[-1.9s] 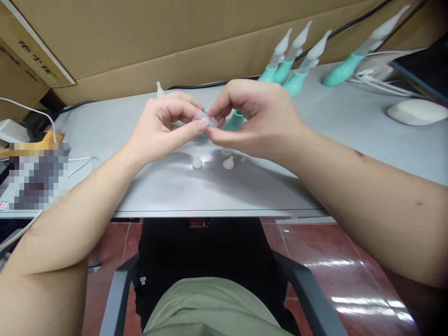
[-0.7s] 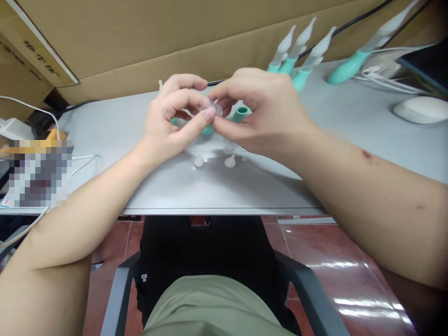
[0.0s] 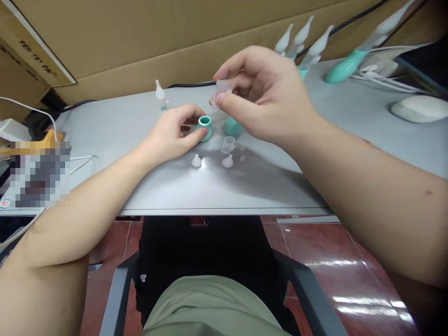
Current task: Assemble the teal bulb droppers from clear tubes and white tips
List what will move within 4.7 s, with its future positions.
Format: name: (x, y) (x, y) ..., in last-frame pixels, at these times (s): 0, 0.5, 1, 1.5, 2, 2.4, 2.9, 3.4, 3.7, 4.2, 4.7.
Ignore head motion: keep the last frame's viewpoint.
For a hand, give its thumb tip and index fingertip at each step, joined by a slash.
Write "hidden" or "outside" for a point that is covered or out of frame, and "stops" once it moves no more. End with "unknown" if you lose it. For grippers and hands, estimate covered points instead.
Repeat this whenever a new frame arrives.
teal bulb: (205, 129) (200, 130) (200, 131) (198, 133) (198, 134) (196, 137) (195, 139) (194, 140) (193, 139) (182, 132) (183, 134)
clear tube: (212, 105) (212, 103) (213, 106) (212, 110) (211, 115) (208, 121) (209, 128) (208, 130) (207, 129) (194, 112) (199, 117)
white dropper tip: (197, 161) (197, 161) (197, 161) (197, 161) (197, 161) (197, 161) (197, 161) (197, 161) (197, 161) (197, 161) (213, 106)
left hand: (204, 130)/(204, 125) (214, 127)/(206, 123) (224, 130)/(208, 128) (223, 129)/(202, 131) (221, 131)/(204, 131) (215, 135)/(203, 133) (204, 143)/(203, 138) (204, 146)/(201, 139) (203, 143)/(201, 137) (205, 116)/(196, 119) (209, 127)/(201, 124)

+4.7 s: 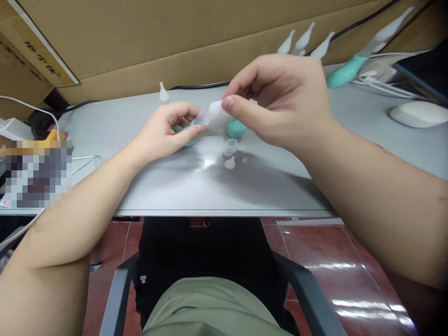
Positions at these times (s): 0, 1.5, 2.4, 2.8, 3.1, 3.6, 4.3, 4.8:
teal bulb: (188, 135) hidden (199, 121) (195, 120) (198, 115) (200, 118) (199, 114) (199, 114)
clear tube: (202, 119) hidden (198, 103) (195, 104) (198, 96) stops
white dropper tip: (218, 108) (210, 123) (198, 89) (196, 89) (199, 82) (199, 84) stops
left hand: (212, 129)/(204, 126) (198, 129)/(198, 132) (196, 108)/(199, 103) (186, 117)/(196, 83) (188, 112)/(188, 56) (188, 112)/(205, 51) (221, 142)/(234, 133) (227, 159)/(225, 163)
right hand: (211, 106)/(224, 113) (218, 120)/(208, 128) (215, 90)/(226, 91) (213, 101)/(221, 100) (216, 100)/(229, 98) (240, 133)/(258, 129) (243, 164)/(246, 163) (241, 154)/(247, 147)

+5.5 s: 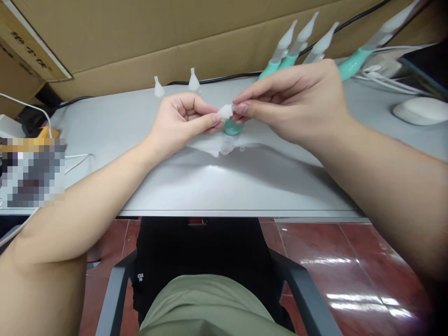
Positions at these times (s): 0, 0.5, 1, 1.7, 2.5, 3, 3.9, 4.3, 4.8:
white dropper tip: (225, 112) (226, 111) (225, 113) (225, 113) (227, 119) (229, 119) (206, 145) (206, 147) (207, 149)
small clear valve cap: (242, 148) (242, 148) (242, 148) (242, 148) (242, 148) (242, 148) (242, 148) (242, 148) (240, 137)
left hand: (219, 116)/(208, 116) (224, 113)/(215, 107) (227, 115)/(217, 109) (220, 118)/(218, 110) (225, 120)/(219, 115) (224, 118)/(224, 113) (199, 146)/(208, 151) (205, 148)/(221, 142) (218, 139)/(223, 143)
right hand: (224, 112)/(233, 106) (228, 109)/(231, 106) (228, 110)/(230, 111) (223, 111)/(232, 117) (216, 131)/(227, 115) (231, 125)/(234, 117) (242, 134)/(247, 137) (249, 148)/(240, 153) (235, 141)/(239, 140)

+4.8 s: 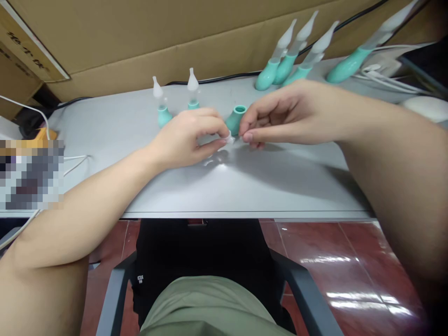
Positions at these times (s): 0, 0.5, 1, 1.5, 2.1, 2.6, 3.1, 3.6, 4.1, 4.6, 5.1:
clear tube: (227, 142) (226, 125) (225, 121) (225, 120) (227, 125) (228, 114) (227, 119) (226, 121) (228, 114) (232, 108) (249, 91)
small clear valve cap: (240, 137) (229, 117) (228, 115) (229, 115) (230, 118) (229, 109) hidden hidden hidden hidden hidden
left hand: (218, 140)/(223, 144) (220, 125)/(220, 128) (221, 117)/(219, 119) (222, 117)/(217, 117) (222, 120)/(216, 119) (220, 115)/(221, 110) (226, 110)/(215, 121) (219, 112)/(212, 123) (226, 111)/(214, 122) (238, 111)/(221, 106) (217, 121)/(216, 116)
right hand: (235, 141)/(239, 141) (220, 123)/(233, 119) (217, 120)/(233, 115) (220, 121)/(235, 115) (228, 121)/(237, 114) (222, 123)/(238, 106) (208, 141)/(229, 117) (207, 135)/(222, 121) (213, 127)/(219, 111) (226, 115)/(214, 98) (225, 103)/(241, 85)

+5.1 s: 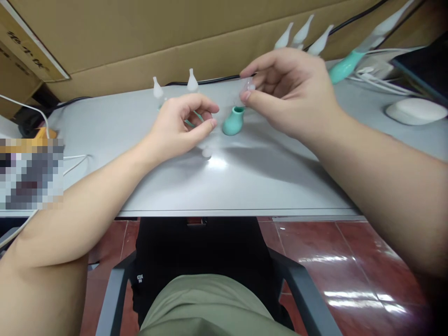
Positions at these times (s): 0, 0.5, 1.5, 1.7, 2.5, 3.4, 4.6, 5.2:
teal bulb: (233, 121) (233, 121) (212, 112) (208, 113) (203, 119) (198, 119) (198, 130) (198, 127)
clear tube: (247, 91) (241, 100) (234, 90) (232, 97) (225, 109) (221, 110) (217, 115) (215, 117)
white dropper tip: (207, 152) (207, 152) (207, 152) (207, 152) (207, 152) (207, 152) (232, 102) (228, 108)
left hand: (217, 121)/(215, 116) (209, 125)/(213, 118) (208, 108)/(219, 116) (220, 102)/(210, 122) (218, 113)/(206, 127) (221, 113)/(215, 120) (212, 119)/(209, 126) (215, 122)/(218, 130)
right hand: (224, 104)/(240, 86) (220, 124)/(241, 98) (217, 104)/(236, 83) (216, 112)/(228, 100) (212, 116)/(218, 109) (203, 128)/(218, 113) (216, 111)/(226, 104) (212, 113)/(224, 107)

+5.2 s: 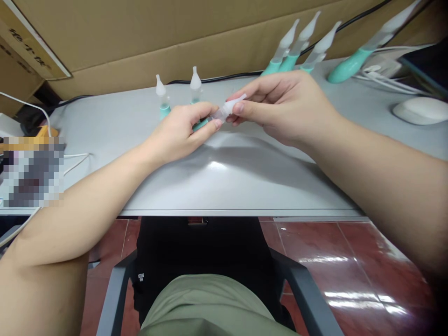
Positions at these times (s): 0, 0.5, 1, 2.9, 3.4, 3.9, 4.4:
teal bulb: (200, 126) (202, 127) hidden (209, 139) (210, 138) (234, 104) (233, 108)
clear tube: (218, 116) (219, 116) (215, 125) (221, 117) (221, 115) (243, 87) (240, 89)
white dropper tip: (232, 106) (231, 111) (225, 122) (229, 104) (227, 100) (255, 68) (246, 71)
left hand: (218, 120)/(221, 129) (218, 122)/(222, 130) (207, 130)/(206, 136) (219, 124)/(225, 124) (221, 118)/(224, 124) (243, 111)/(228, 94) (180, 78)/(170, 58)
right hand: (215, 112)/(228, 105) (219, 117)/(226, 111) (215, 127)/(222, 119) (216, 103)/(222, 115) (210, 102)/(218, 121) (229, 76)/(241, 83) (217, 98)/(237, 94)

